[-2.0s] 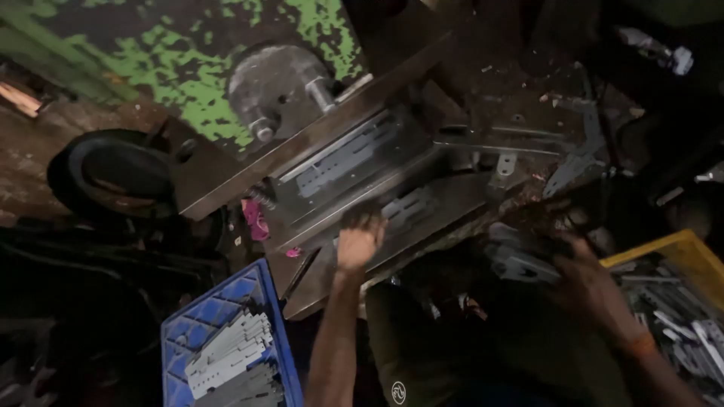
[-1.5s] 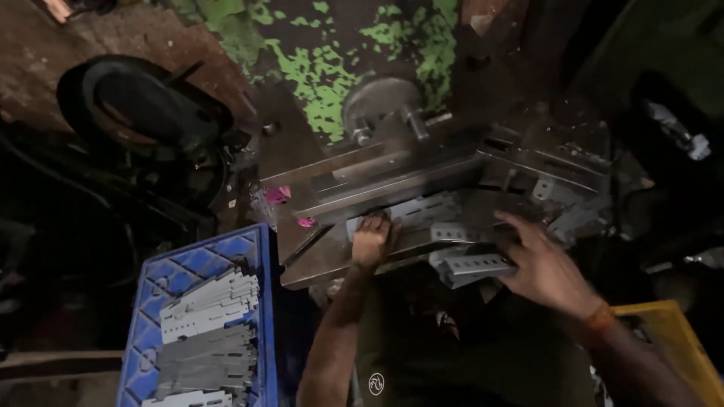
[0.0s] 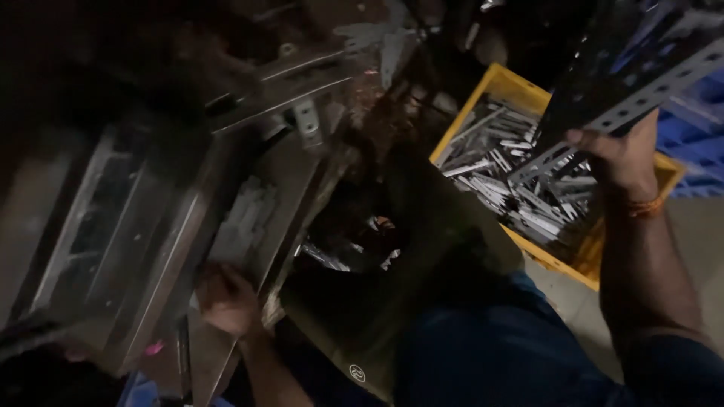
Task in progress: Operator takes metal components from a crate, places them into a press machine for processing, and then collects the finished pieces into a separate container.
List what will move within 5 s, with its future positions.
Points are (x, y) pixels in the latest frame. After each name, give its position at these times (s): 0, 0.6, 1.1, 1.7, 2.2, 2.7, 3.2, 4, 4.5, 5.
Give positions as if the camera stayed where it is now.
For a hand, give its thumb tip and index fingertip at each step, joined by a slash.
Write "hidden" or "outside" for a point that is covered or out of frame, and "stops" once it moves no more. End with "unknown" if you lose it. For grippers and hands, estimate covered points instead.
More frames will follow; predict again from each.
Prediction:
perforated metal strip: hidden hidden (189, 268) (61, 259) (45, 268) (45, 268) (190, 278) (392, 163) (390, 165) (357, 236)
perforated metal strip: hidden hidden hidden hidden hidden (214, 267) (207, 296) (228, 255) (306, 289) (306, 289)
left hand: (221, 265)/(221, 273) (216, 264)/(210, 262) (201, 317)/(202, 313) (108, 280)/(73, 267) (176, 281)/(146, 273) (216, 303)/(218, 299) (222, 317)/(214, 303) (237, 299)/(211, 281) stops
right hand: (561, 137)/(571, 107) (466, 150)/(477, 144) (354, 221)/(351, 200) (359, 216)/(355, 200) (309, 193)/(303, 177) (197, 288)/(174, 271) (219, 279)/(206, 252) (384, 163)/(381, 168) (376, 170)/(378, 171) (362, 257)/(358, 261)

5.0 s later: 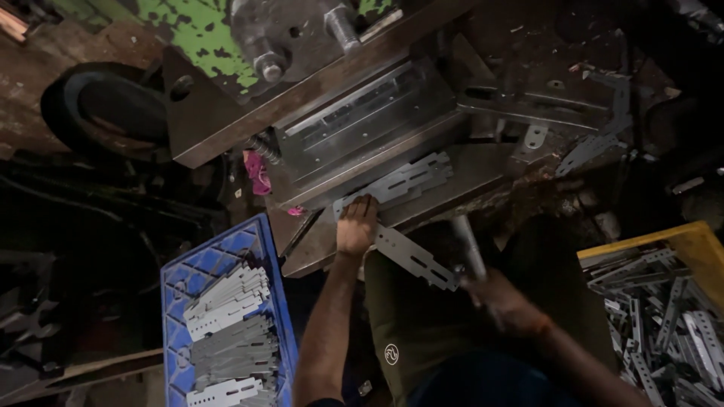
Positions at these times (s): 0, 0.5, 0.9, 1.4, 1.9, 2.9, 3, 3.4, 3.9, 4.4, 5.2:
perforated metal strip: (475, 262) (512, 247) (562, 231) (553, 249) (555, 249) (336, 163) (340, 172) hidden hidden hidden hidden
perforated metal strip: (416, 259) (446, 271) (370, 176) (361, 121) (348, 126) (326, 133) (337, 152) hidden hidden hidden hidden
perforated metal strip: hidden hidden hidden hidden hidden (368, 187) (363, 196) (363, 111) (348, 111) hidden hidden
perforated metal strip: hidden hidden hidden hidden hidden hidden hidden hidden hidden (385, 179) (347, 195)
bunch of bent metal brackets: hidden hidden hidden hidden hidden hidden hidden (558, 213) (532, 234) (510, 183) (397, 187)
left hand: (373, 215)/(373, 197) (410, 279)/(399, 245) (366, 220)/(372, 201) (340, 149)/(338, 139) (373, 215)/(367, 199) (362, 221)/(367, 206) (362, 221)/(363, 205) (350, 130)/(353, 119) (384, 197)/(373, 176) (367, 201)/(368, 196) (365, 212)/(367, 193)
right hand: (468, 277)/(457, 279) (493, 284)/(512, 274) (540, 243)/(529, 243) (537, 247)/(535, 249) (542, 244)/(537, 245) (349, 139)/(335, 122) (367, 155)/(357, 144) (549, 212)/(543, 215) (524, 229)/(513, 228) (500, 189)/(509, 172) (420, 186)/(411, 156)

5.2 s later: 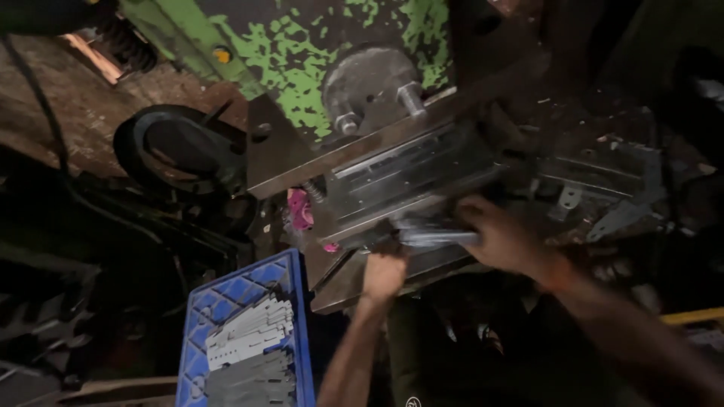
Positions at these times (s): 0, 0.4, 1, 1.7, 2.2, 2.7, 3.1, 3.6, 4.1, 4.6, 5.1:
perforated metal strip: (390, 237) (412, 157) (395, 163) (395, 163) hidden hidden hidden hidden hidden hidden hidden
perforated metal strip: hidden hidden hidden (417, 232) (409, 218) (399, 170) (399, 170) (399, 170) hidden hidden hidden
bunch of bent metal brackets: (439, 235) (587, 312) (560, 298) (413, 215) (457, 256) (565, 289) (536, 280) (453, 242) (388, 187) (662, 324) outside
left hand: (403, 256)/(407, 238) (392, 181)/(398, 163) (417, 237)/(411, 224) (408, 247)/(407, 255) (392, 242)/(397, 224) (413, 196)/(404, 188) (419, 235)/(413, 229) (414, 242)/(409, 234) (414, 242)/(408, 236) (396, 258)/(386, 253) (422, 254)/(414, 258)
right hand: (461, 237)/(454, 209) (597, 320)/(583, 313) (551, 299)/(541, 296) (443, 213)/(440, 199) (490, 263)/(487, 241) (592, 318)/(593, 289) (568, 285)/(564, 255) (482, 252)/(476, 237) (425, 204)/(416, 185) (652, 383)/(666, 379) outside

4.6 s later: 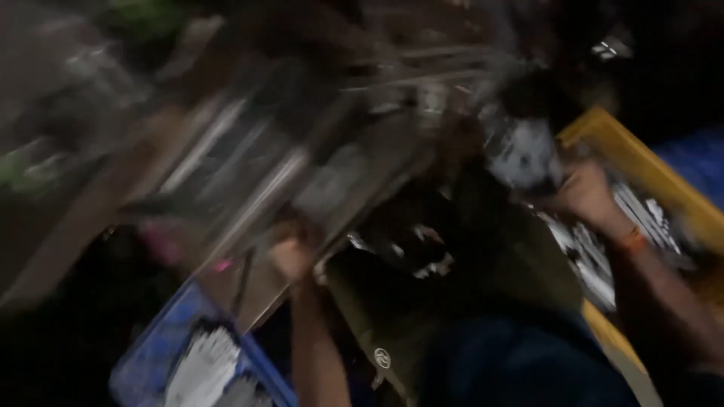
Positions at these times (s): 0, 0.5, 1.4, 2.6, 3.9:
bunch of bent metal brackets: (520, 147) (622, 204) hidden hidden hidden
perforated metal strip: hidden hidden (267, 221) (222, 160) (417, 150)
left hand: (294, 227)/(281, 229) (305, 217)/(302, 225) (265, 242)/(259, 264) (293, 233)/(286, 228) (253, 226)/(237, 200)
right hand: (534, 201)/(542, 191) (600, 213)/(601, 222) (426, 217)/(428, 206) (439, 210)/(441, 197) (419, 158)/(409, 148)

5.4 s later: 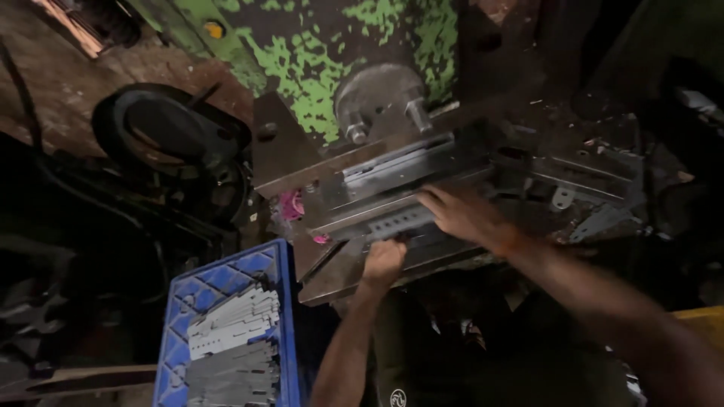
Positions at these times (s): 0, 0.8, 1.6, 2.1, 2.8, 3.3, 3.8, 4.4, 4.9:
perforated metal strip: (413, 237) (410, 152) (397, 170) (397, 170) hidden hidden hidden hidden hidden
perforated metal strip: hidden hidden (420, 218) (405, 239) (392, 170) (387, 163) (382, 166) (377, 169) hidden
bunch of bent metal brackets: hidden (571, 284) (571, 297) (419, 219) (575, 259) (534, 316) (590, 271) (380, 204) (502, 326)
left hand: (400, 249)/(399, 258) (391, 175)/(392, 174) (394, 242)/(403, 223) (404, 258)/(405, 258) (380, 190)/(381, 176) (414, 231)/(410, 224) (411, 242)/(408, 231) (408, 246)/(405, 240) (396, 255)/(387, 252)
right hand: (438, 217)/(418, 193) (576, 278)/(561, 269) (553, 303)/(559, 288) (455, 220)/(445, 200) (558, 272)/(552, 248) (533, 314)/(523, 312) (549, 286)/(569, 286) (413, 203)/(404, 190) (524, 356)/(527, 335)

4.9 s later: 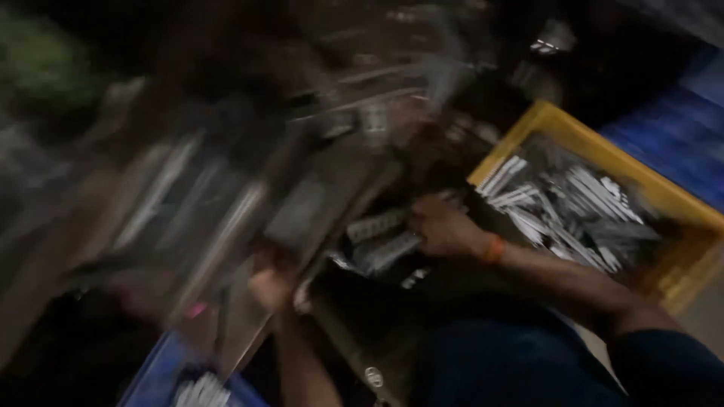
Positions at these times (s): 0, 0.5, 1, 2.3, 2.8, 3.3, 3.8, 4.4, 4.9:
perforated metal strip: hidden hidden (253, 248) hidden (137, 261) (388, 176) (408, 182) (348, 155) (179, 285)
perforated metal strip: hidden hidden hidden (274, 212) (254, 263) (164, 236) (143, 227) (149, 225) (154, 223)
perforated metal strip: hidden hidden hidden hidden hidden hidden hidden (260, 231) (251, 260)
left hand: (269, 255)/(259, 260) (286, 237)/(267, 230) (257, 292)/(259, 300) (259, 255)/(252, 241) (267, 285)/(266, 290) (180, 271)/(154, 250) (236, 274)/(225, 263) (245, 272)/(249, 275) (262, 277)/(267, 289)
right hand: (421, 242)/(412, 224) (550, 210)/(566, 186) (401, 228)/(399, 207) (381, 217)/(377, 198) (188, 282)/(145, 249) (390, 188)/(385, 180) (408, 174)/(395, 180) (349, 182)/(358, 169) (183, 242)/(133, 242)

